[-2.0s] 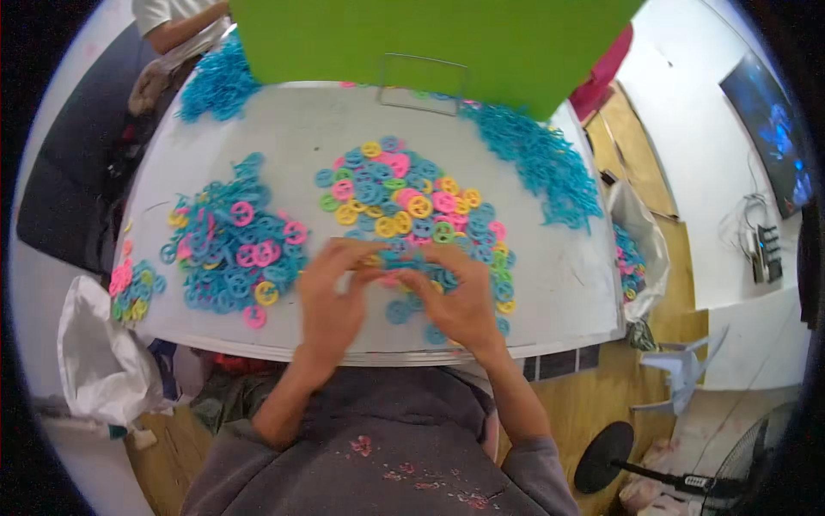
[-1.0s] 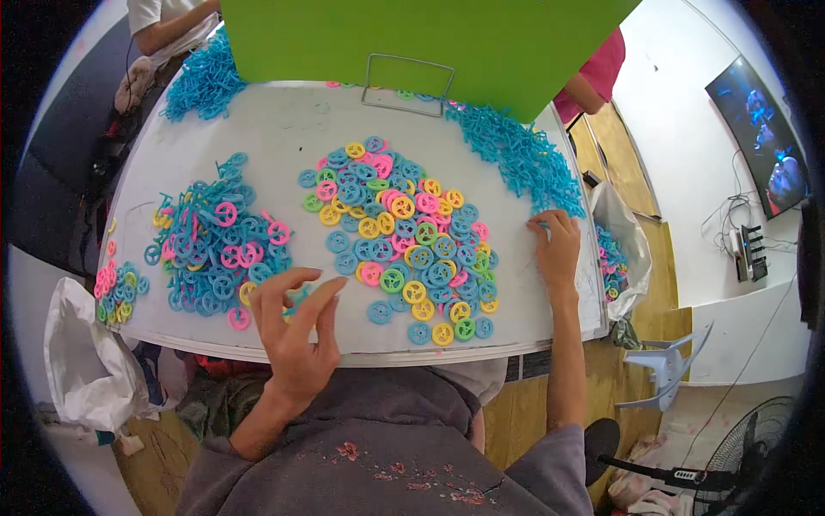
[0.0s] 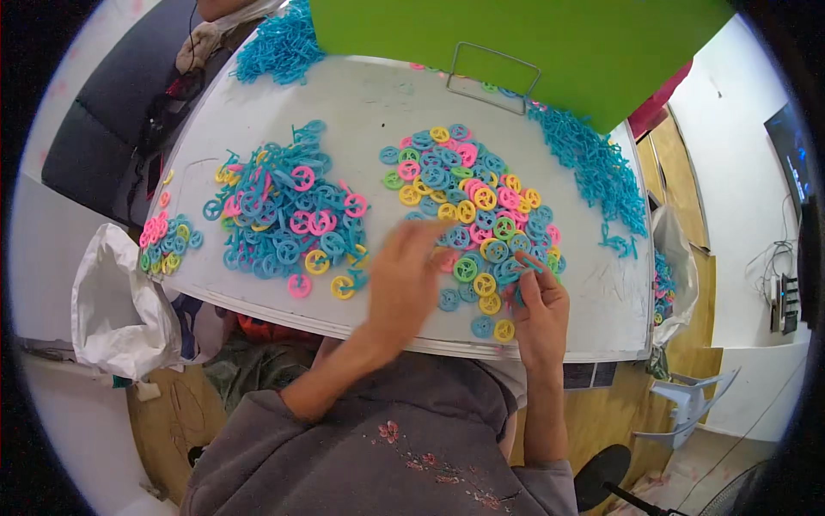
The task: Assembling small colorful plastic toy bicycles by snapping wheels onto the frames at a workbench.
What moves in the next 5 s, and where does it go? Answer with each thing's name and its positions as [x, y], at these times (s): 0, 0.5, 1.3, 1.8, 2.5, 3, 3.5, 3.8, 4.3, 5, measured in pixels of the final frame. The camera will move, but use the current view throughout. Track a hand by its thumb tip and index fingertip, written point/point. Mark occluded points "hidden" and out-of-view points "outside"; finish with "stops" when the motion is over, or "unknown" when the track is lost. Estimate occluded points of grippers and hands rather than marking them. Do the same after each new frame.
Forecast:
teal bicycle frame: [522, 271] [501, 262] [490, 263] [492, 262] [492, 253] [486, 256] [484, 262] [482, 260] [475, 265] [508, 258]
blue plastic wheel: hidden [455, 252] [460, 256] [462, 255] [465, 249] [466, 244] [467, 250] [465, 248] [464, 255] [528, 271]
left hand: [447, 253]/[449, 229] [449, 252]/[443, 245] [452, 256]/[447, 248] [451, 253]/[445, 249] [460, 248]/[455, 242] [457, 242]/[456, 239] [456, 247]/[453, 244] [450, 246]/[449, 245] [459, 240]/[462, 241] [463, 235]/[456, 226]
right hand: [520, 273]/[513, 254] [489, 269]/[495, 252] [482, 270]/[486, 257] [482, 268]/[485, 260] [480, 261]/[493, 241] [480, 263]/[492, 254] [474, 267]/[485, 259] [474, 263]/[490, 254] [483, 299]/[483, 269] [514, 262]/[519, 250]

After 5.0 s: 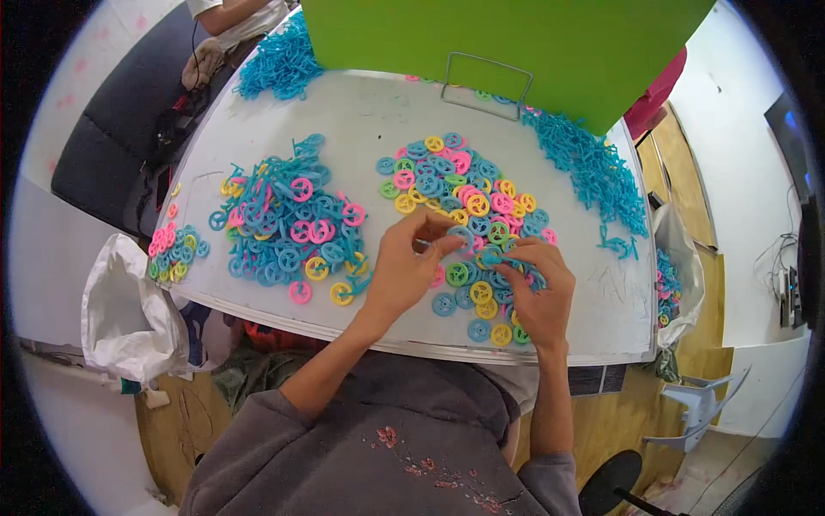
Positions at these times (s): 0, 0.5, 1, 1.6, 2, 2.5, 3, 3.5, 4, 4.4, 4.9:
teal bicycle frame: [503, 262] [489, 260] [484, 260] [487, 250] [485, 248] [475, 252] [473, 251] [473, 249] [474, 245] [471, 261] [470, 255]
blue plastic wheel: [523, 275] [511, 270] [509, 271] [513, 257] [512, 248] [507, 254] [508, 251] [508, 252] [506, 256] [505, 279] [504, 271]
blue plastic wheel: [459, 239] [458, 249] [455, 247] [462, 248] [467, 246] [462, 247] [458, 246] [458, 245] [450, 241] [451, 255] [449, 255]
left hand: [457, 240]/[450, 232] [450, 244]/[449, 239] [448, 242]/[446, 238] [445, 240]/[452, 236] [448, 242]/[452, 239] [445, 239]/[449, 236] [441, 238]/[445, 239] [440, 246]/[442, 247] [445, 248]/[438, 231] [436, 261]/[437, 241] [439, 263]/[446, 239]
right hand: [509, 266]/[514, 254] [490, 268]/[491, 254] [480, 266]/[491, 257] [484, 252]/[487, 251] [490, 245]/[484, 249] [487, 246]/[479, 248] [483, 244]/[475, 249] [487, 239]/[479, 251] [480, 245]/[485, 248] [480, 263]/[487, 257] [481, 262]/[486, 256]

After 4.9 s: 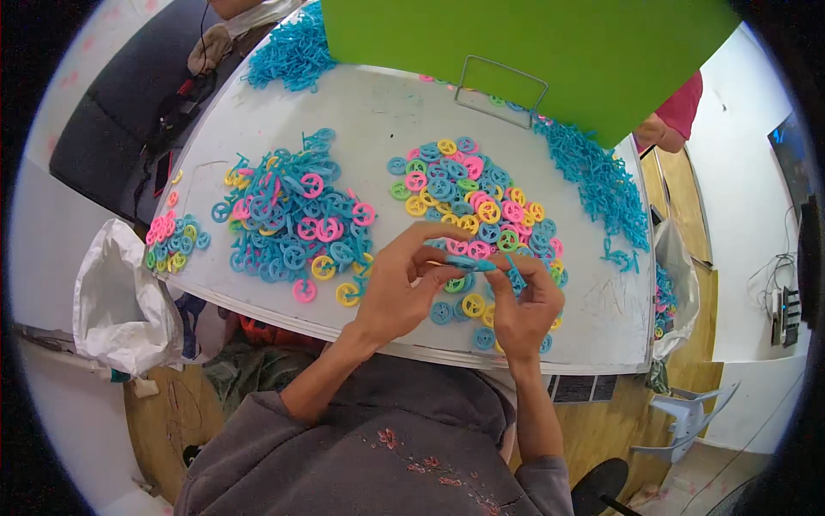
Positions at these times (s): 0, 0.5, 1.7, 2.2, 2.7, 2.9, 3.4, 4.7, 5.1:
teal bicycle frame: [490, 266] [475, 281] hidden [343, 250] [343, 250] [343, 250] [343, 250] hidden hidden
blue plastic wheel: [514, 280] [510, 300] hidden hidden hidden hidden hidden hidden hidden
teal bicycle frame: hidden [619, 258] [619, 258] [633, 273] [503, 300] [494, 293] [504, 285] [487, 277] [499, 267]
blue plastic wheel: hidden hidden hidden hidden [424, 237] [424, 237] [424, 237] [459, 264] [475, 264]
left hand: [450, 269]/[459, 246] [443, 269]/[455, 247] [374, 286]/[393, 270] [433, 267]/[446, 233] [484, 296]/[497, 280] [477, 285]/[489, 279] [476, 286]/[493, 261] [455, 271]/[465, 255] [466, 269]/[484, 234]
right hand: [491, 270]/[497, 264] [476, 288]/[488, 270] [509, 275]/[514, 254] [623, 258]/[624, 257] [513, 287]/[510, 283] [504, 283]/[501, 276] [495, 292]/[499, 277] [482, 281]/[485, 273] [488, 275]/[491, 264]

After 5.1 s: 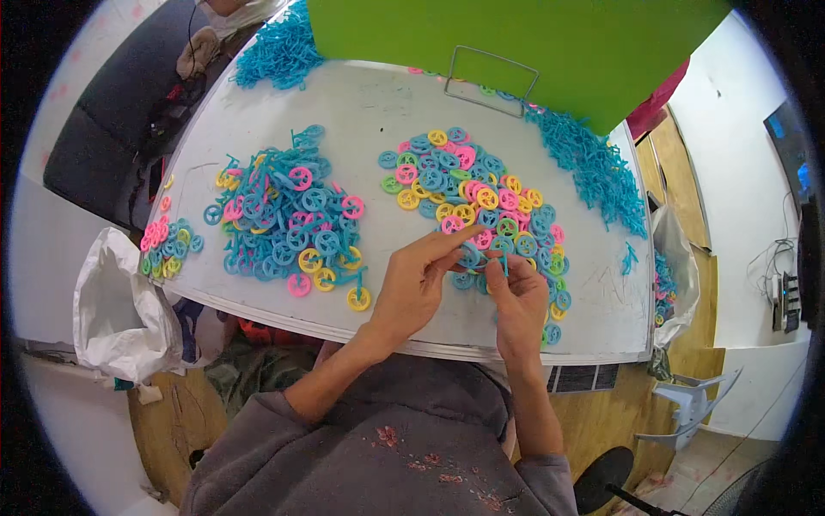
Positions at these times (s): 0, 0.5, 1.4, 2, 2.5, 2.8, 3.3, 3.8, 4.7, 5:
teal bicycle frame: [494, 258] [480, 271] [479, 265] [475, 268] [476, 267] [495, 265] [478, 292] [485, 268] [488, 274] [483, 277]
blue plastic wheel: [469, 255] [466, 261] [460, 255] [464, 253] [458, 256] [467, 267] [458, 291] [463, 263] [515, 285] [513, 286]
left hand: [461, 261]/[478, 224] [446, 254]/[460, 244] [433, 252]/[449, 242] [438, 251]/[456, 238] [438, 252]/[450, 245] [455, 273]/[467, 255] [443, 280]/[450, 272] [450, 264]/[458, 252] [451, 275]/[442, 255] [447, 272]/[444, 266]
right hand: [483, 266]/[486, 255] [482, 269]/[484, 262] [479, 258]/[488, 274] [480, 246]/[461, 258] [477, 248]/[464, 261] [488, 268]/[499, 283] [490, 284]/[488, 283] [493, 272]/[494, 257] [493, 282]/[495, 266] [484, 283]/[491, 267]

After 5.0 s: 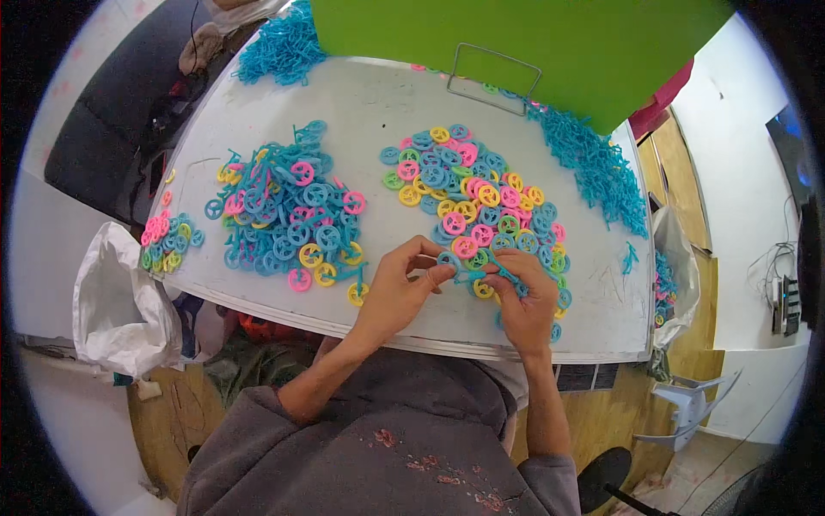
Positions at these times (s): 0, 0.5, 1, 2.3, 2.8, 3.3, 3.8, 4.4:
teal bicycle frame: [483, 273] [480, 271] [488, 257] [382, 251] [372, 258] stops
blue plastic wheel: [513, 284] [509, 280] [508, 263] [403, 266] [390, 277] stops
blue plastic wheel: [447, 263] [446, 260] [460, 255] [359, 252] [351, 260] stops
teal bicycle frame: hidden hidden hidden hidden [642, 226] [522, 277] [519, 289] [508, 257]
left hand: [447, 268]/[444, 263] [441, 262]/[445, 250] [443, 253]/[459, 240] [360, 263]/[365, 235] [338, 248]/[343, 218] [505, 295]/[525, 260] [478, 291]/[491, 261] [452, 223]/[453, 209]
right hand: [484, 280]/[491, 264] [478, 276]/[482, 265] [483, 261]/[486, 260] [589, 228]/[591, 220] [643, 229]/[643, 223] [539, 280]/[530, 268] [513, 293]/[522, 277] [501, 265]/[506, 251]

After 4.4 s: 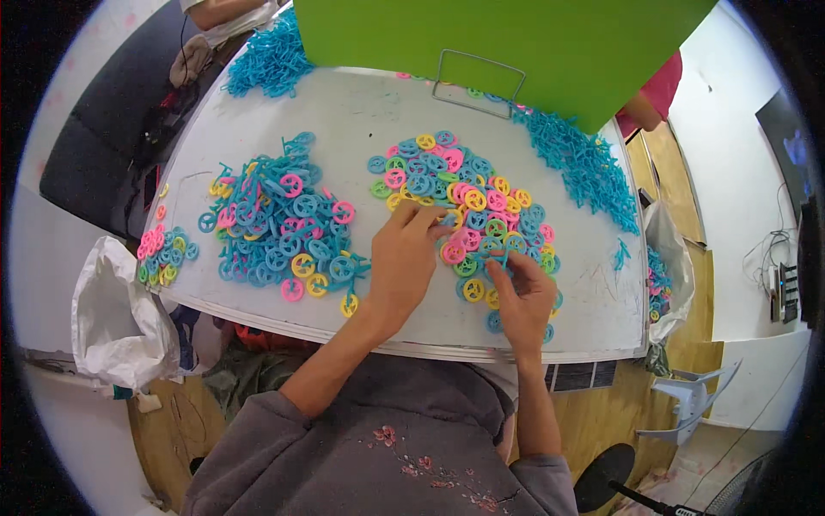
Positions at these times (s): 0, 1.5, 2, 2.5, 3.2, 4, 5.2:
teal bicycle frame: [498, 259] [490, 259] [483, 253] [483, 257] [497, 285] [480, 268] [482, 268]
blue plastic wheel: [446, 221] [466, 250] [461, 248] [461, 245] [471, 288] [504, 280] [503, 276]
blue plastic wheel: hidden hidden hidden hidden [434, 231] [448, 261] [456, 265]
left hand: [440, 228]/[440, 215] [456, 251]/[456, 242] [450, 245]/[456, 232] [449, 243]/[451, 233] [434, 238]/[435, 223] [441, 251]/[448, 240] [438, 259]/[450, 252]
right hand: [491, 268]/[495, 253] [478, 261]/[480, 250] [478, 258]/[484, 246] [478, 257]/[483, 250] [481, 293]/[483, 264] [477, 275]/[479, 258] [471, 275]/[475, 268]

